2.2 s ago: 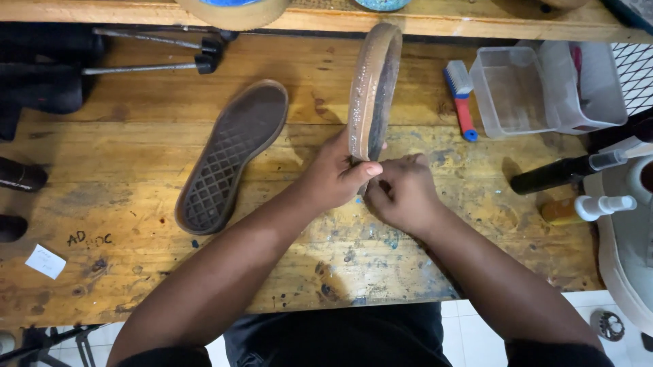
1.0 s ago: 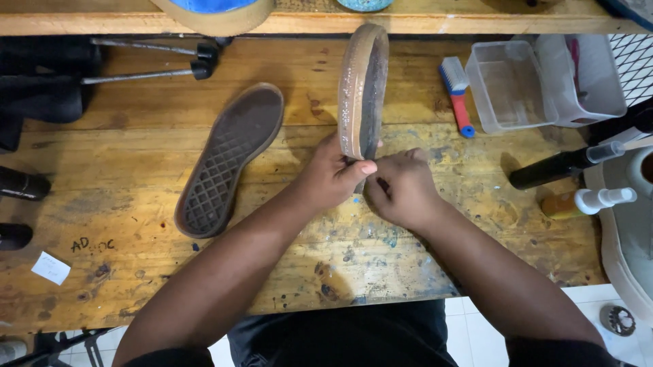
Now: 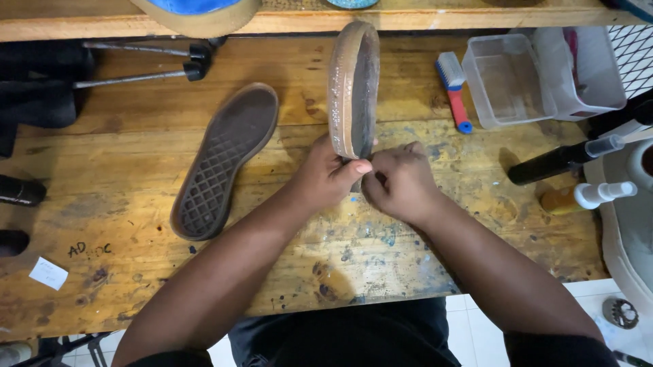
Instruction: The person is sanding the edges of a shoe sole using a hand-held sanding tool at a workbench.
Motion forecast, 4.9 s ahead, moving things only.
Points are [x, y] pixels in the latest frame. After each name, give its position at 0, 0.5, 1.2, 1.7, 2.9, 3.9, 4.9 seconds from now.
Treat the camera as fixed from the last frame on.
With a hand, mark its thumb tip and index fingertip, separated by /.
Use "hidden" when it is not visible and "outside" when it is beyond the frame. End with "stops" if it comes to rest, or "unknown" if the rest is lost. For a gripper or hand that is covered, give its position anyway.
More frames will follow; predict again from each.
left hand: [369, 161]/[371, 144] [371, 161]/[374, 139] [368, 164]/[369, 138] [369, 160]/[373, 138] [368, 162]/[370, 135] stops

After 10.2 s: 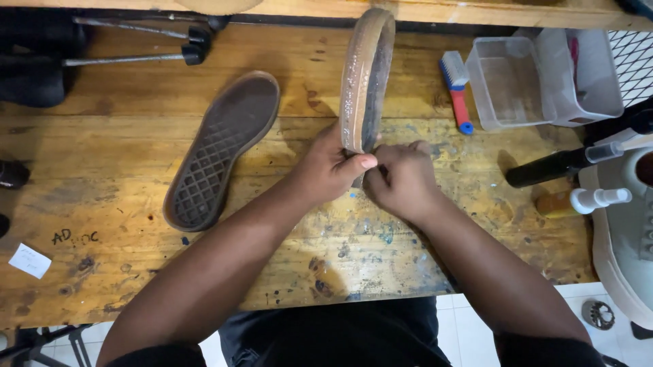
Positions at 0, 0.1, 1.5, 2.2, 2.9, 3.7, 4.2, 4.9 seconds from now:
right hand: [368, 166]/[379, 174] [368, 163]/[379, 170] [365, 173]/[376, 182] [368, 165]/[380, 171] [369, 161]/[380, 172] [368, 165]/[380, 173] [364, 171]/[376, 178] [382, 146]/[390, 156]

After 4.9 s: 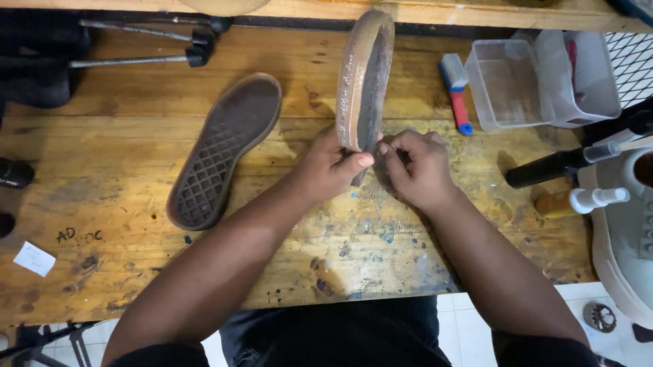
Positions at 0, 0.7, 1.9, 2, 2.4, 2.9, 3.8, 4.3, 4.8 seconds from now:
tan rubber shoe sole: [364, 90] [340, 116] [347, 224] [347, 220] [346, 212] [340, 199] [363, 207] [361, 215] [365, 217]
left hand: [371, 149]/[371, 141] [369, 186]/[372, 138] [381, 216]/[381, 154] [382, 214]/[380, 152] [380, 211]/[378, 146] [381, 201]/[373, 136] [374, 186]/[386, 140] [371, 185]/[384, 142] [370, 189]/[387, 144]
right hand: [383, 147]/[391, 157] [368, 172]/[377, 174] [384, 162]/[390, 161] [381, 162]/[387, 162] [382, 168]/[385, 164] [382, 162]/[385, 158] [381, 166]/[390, 166] stops

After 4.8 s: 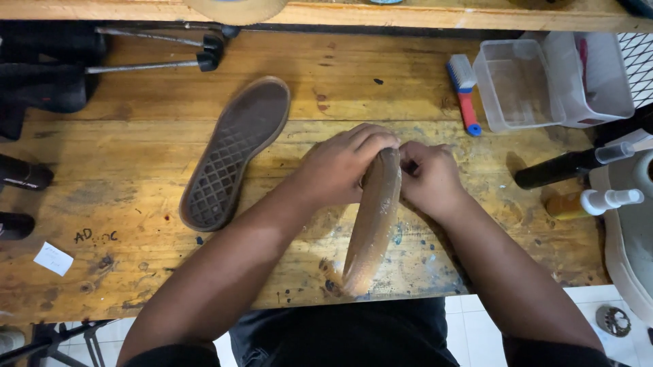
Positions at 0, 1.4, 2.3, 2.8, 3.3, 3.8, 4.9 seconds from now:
tan rubber shoe sole: [374, 218] [359, 211] [356, 210] [359, 211] [373, 212] [369, 210] [377, 214]
left hand: [378, 190]/[396, 145] [392, 207]/[384, 142] [391, 205]/[386, 142] [391, 205]/[387, 144] [387, 190]/[388, 145] [382, 185]/[389, 144] [381, 192]/[389, 145]
right hand: [392, 163]/[402, 165] [398, 158]/[392, 154] [393, 167]/[386, 164] [390, 170]/[386, 164] [395, 175]/[389, 169] [397, 172]/[396, 170] [389, 177]/[383, 184]

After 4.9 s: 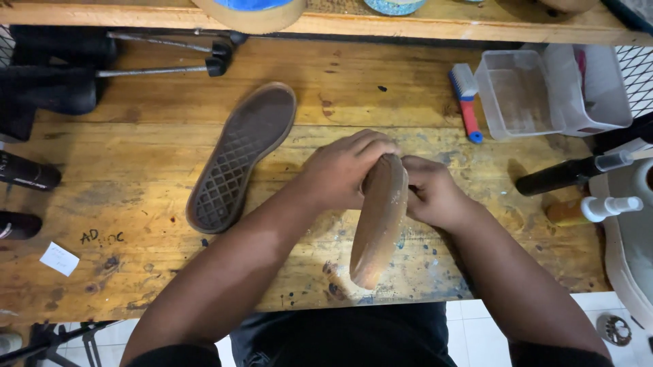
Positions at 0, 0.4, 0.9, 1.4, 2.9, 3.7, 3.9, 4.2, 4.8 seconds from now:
tan rubber shoe sole: [381, 219] [380, 216] [382, 225] [378, 229] [375, 239] [369, 232] [374, 234] [374, 232] [373, 227]
right hand: [393, 182]/[387, 190] [379, 185]/[374, 190] [374, 187]/[374, 194] [379, 184]/[373, 194] [385, 186]/[382, 184] [387, 195]/[380, 198] [390, 188]/[391, 188] [387, 186]/[383, 182] [386, 191]/[381, 183]

